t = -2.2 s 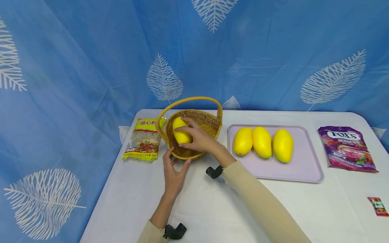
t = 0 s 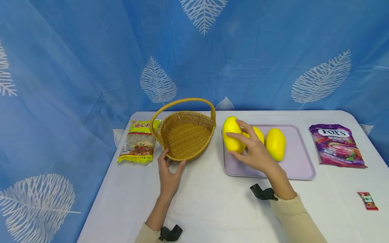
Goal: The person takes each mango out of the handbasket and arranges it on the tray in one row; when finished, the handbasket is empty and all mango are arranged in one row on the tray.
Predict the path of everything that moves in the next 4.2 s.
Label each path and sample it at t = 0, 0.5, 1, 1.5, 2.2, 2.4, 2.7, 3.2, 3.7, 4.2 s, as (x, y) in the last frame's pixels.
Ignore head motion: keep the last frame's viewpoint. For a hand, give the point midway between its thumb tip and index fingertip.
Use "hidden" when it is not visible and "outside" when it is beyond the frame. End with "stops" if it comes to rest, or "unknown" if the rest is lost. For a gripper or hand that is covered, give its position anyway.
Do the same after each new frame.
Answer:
yellow mango: (233, 135) (254, 131) (272, 127) (291, 132) (295, 142) stops
right hand: (230, 144) (252, 141) (270, 137) (288, 137) (292, 145) (291, 146) (291, 145) stops

